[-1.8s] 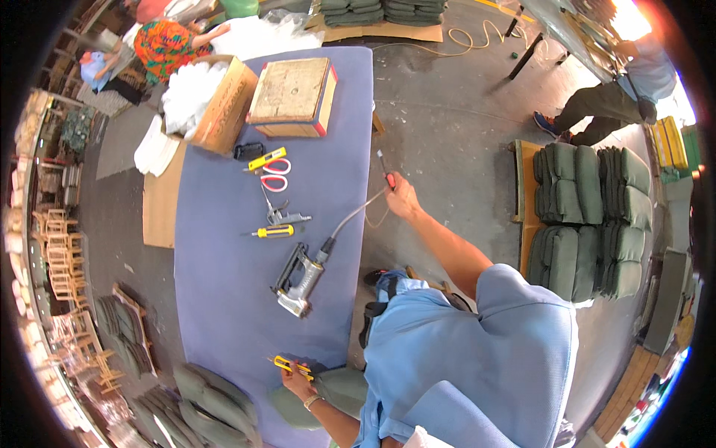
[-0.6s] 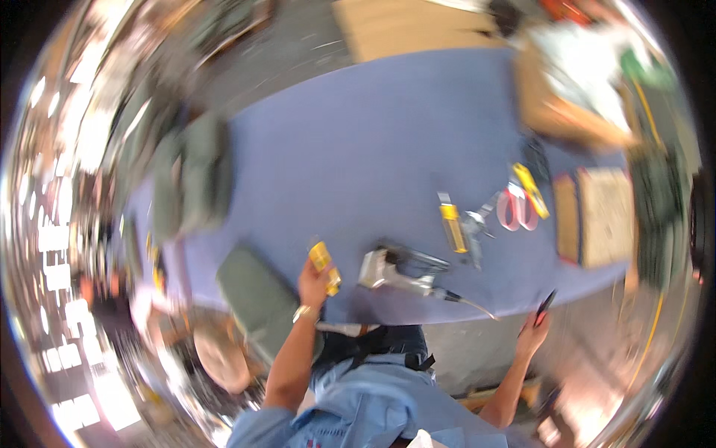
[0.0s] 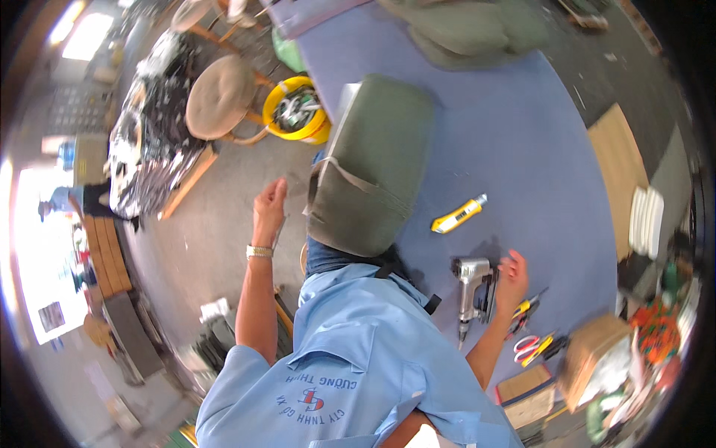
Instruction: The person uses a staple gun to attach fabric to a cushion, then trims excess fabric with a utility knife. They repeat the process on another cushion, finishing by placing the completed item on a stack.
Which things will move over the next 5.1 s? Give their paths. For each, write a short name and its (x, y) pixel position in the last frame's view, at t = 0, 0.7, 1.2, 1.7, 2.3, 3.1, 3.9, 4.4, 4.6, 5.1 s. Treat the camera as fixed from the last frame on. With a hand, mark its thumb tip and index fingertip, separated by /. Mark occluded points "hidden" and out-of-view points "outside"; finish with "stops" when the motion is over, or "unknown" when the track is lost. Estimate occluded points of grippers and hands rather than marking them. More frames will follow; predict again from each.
yellow utility knife: (459, 215) (465, 221) (512, 264) (468, 288) (428, 302) (420, 299) (416, 297) (414, 296) (414, 298) (410, 300)
green fabric-covered cushion: (371, 165) (404, 152) (424, 178) (414, 169) (425, 171) (425, 169) stops
gray-green fabric strip: (358, 183) (401, 186) (427, 208) (423, 209) (419, 215) (417, 219) (414, 222) (412, 225) (413, 225) (417, 224)
left hand: (286, 182)/(287, 181) (381, 224)/(374, 202) (401, 233)/(391, 234) (395, 243)/(381, 233) (395, 237)/(381, 238) (392, 243)/(388, 238) (387, 239)/(380, 237) stops
right hand: (503, 265)/(511, 254) (465, 216)/(482, 214) (502, 274)/(498, 248) (453, 278)/(469, 250) (412, 278)/(432, 260) (405, 278)/(423, 258) (400, 279)/(416, 255) (397, 278)/(415, 256) (397, 280)/(414, 258) (394, 283)/(411, 262)

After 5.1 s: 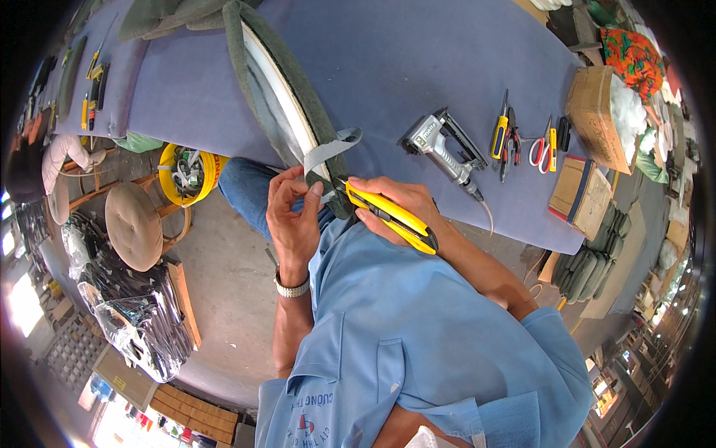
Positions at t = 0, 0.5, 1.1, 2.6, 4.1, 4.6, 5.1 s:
yellow utility knife: (390, 216) (392, 218) (392, 226) (455, 114) stops
green fabric-covered cushion: (288, 106) (288, 107) (286, 113) (287, 100) (275, 100) (275, 99) (265, 109)
gray-green fabric strip: (331, 149) (331, 146) (325, 152) (347, 148) (333, 146) (326, 147) (318, 147)
left hand: (318, 185)/(312, 193) (317, 179)/(309, 183) (302, 171)/(298, 174) (323, 156)/(316, 154) (320, 154)/(313, 151) (318, 150)/(309, 151) (306, 154)/(289, 150)

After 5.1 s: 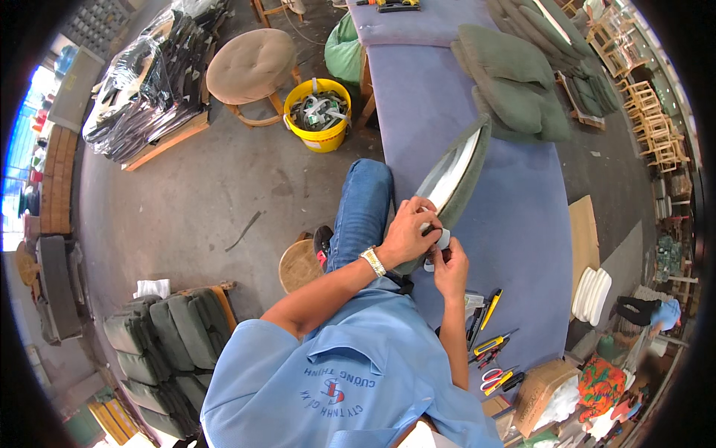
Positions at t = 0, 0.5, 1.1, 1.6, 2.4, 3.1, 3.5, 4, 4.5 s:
green fabric-covered cushion: (450, 188) (441, 200) (459, 205) stops
gray-green fabric strip: (442, 240) (485, 283) (491, 279) (469, 271) (480, 250) (377, 109) (321, 110) (294, 106) hidden
left hand: (436, 234)/(435, 221) (437, 228)/(431, 193) (418, 304)/(436, 290) outside (481, 331)/(514, 288) (319, 120)/(320, 129) (304, 119)/(311, 121) (297, 107)/(297, 110) (291, 113)/(296, 106)
right hand: (435, 247)/(441, 244) (505, 280)/(504, 281) (490, 278)/(488, 276) (472, 274)/(470, 270) (472, 266)/(464, 261) (431, 104)/(424, 106) (373, 148)/(383, 146) (375, 173)/(386, 172) (377, 172)/(388, 172)

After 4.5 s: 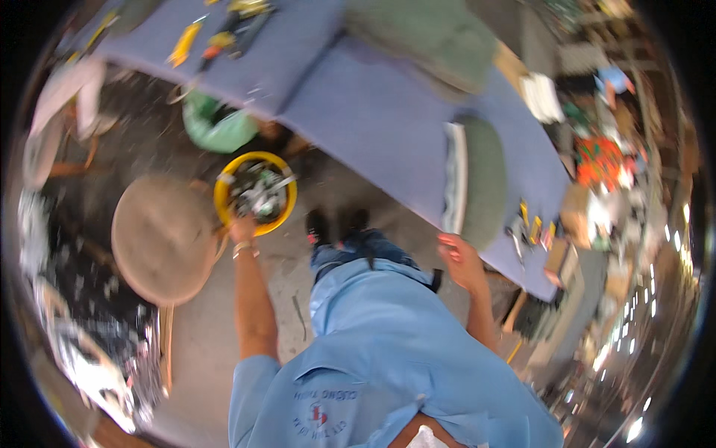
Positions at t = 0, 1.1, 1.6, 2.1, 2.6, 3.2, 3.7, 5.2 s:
green fabric-covered cushion: (475, 181) (475, 181) (475, 181) (475, 201) (510, 194) (500, 199) (469, 191) (470, 192)
left hand: (248, 217)/(243, 205) (330, 215)/(331, 209) (391, 245)/(385, 245) (456, 262)/(442, 253) (505, 255)/(492, 239) (499, 250)/(476, 229) (456, 234)/(431, 228) (453, 315)/(450, 306)
right hand: (441, 250)/(442, 236) (466, 303)/(467, 299) (520, 238)/(521, 235) (519, 220)/(519, 220) (533, 219)/(534, 213) (480, 276)/(473, 267) (495, 249)/(489, 245) (465, 297)/(458, 296)

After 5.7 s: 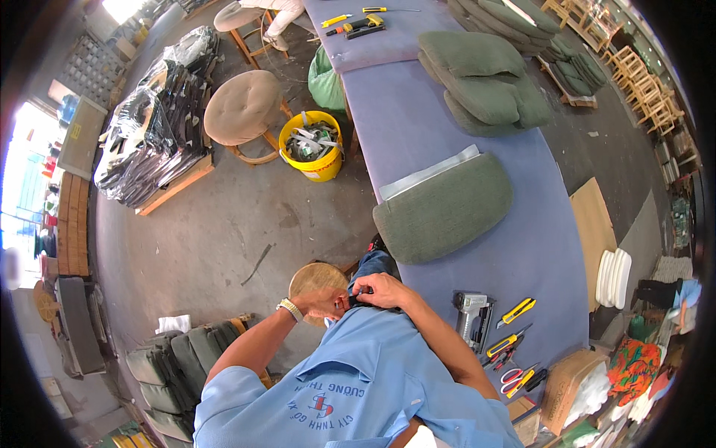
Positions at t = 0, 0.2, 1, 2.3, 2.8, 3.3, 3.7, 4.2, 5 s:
left hand: (347, 317)/(345, 310) (343, 319)/(345, 311) (341, 314)/(349, 284) (328, 311)/(328, 283) (326, 311)/(324, 299) (324, 303)/(324, 305) (339, 304)/(333, 310) (327, 314)/(324, 314) (336, 298)/(334, 296)
right hand: (357, 300)/(355, 293) (355, 301)/(353, 294) (345, 306)/(344, 298) (326, 308)/(334, 307) (325, 304)/(334, 304) (323, 301)/(335, 303) (331, 297)/(341, 301) (333, 308)/(334, 299) (569, 436)/(615, 382)

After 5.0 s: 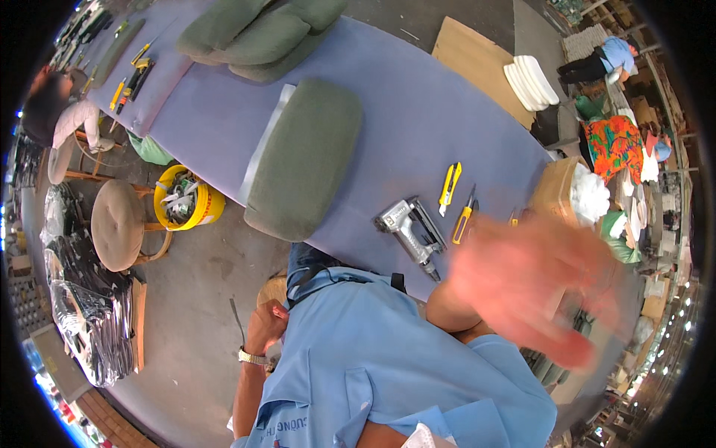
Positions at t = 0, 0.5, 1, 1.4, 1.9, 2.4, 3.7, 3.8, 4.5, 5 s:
left hand: (285, 314)/(283, 313) (280, 309)/(279, 321) (282, 315)/(279, 312) (282, 320)/(280, 318) (281, 317)/(280, 315) (266, 310)/(264, 308) (181, 274)/(182, 275) (181, 273)/(182, 274) (185, 265)/(183, 267) (192, 272)/(189, 273)

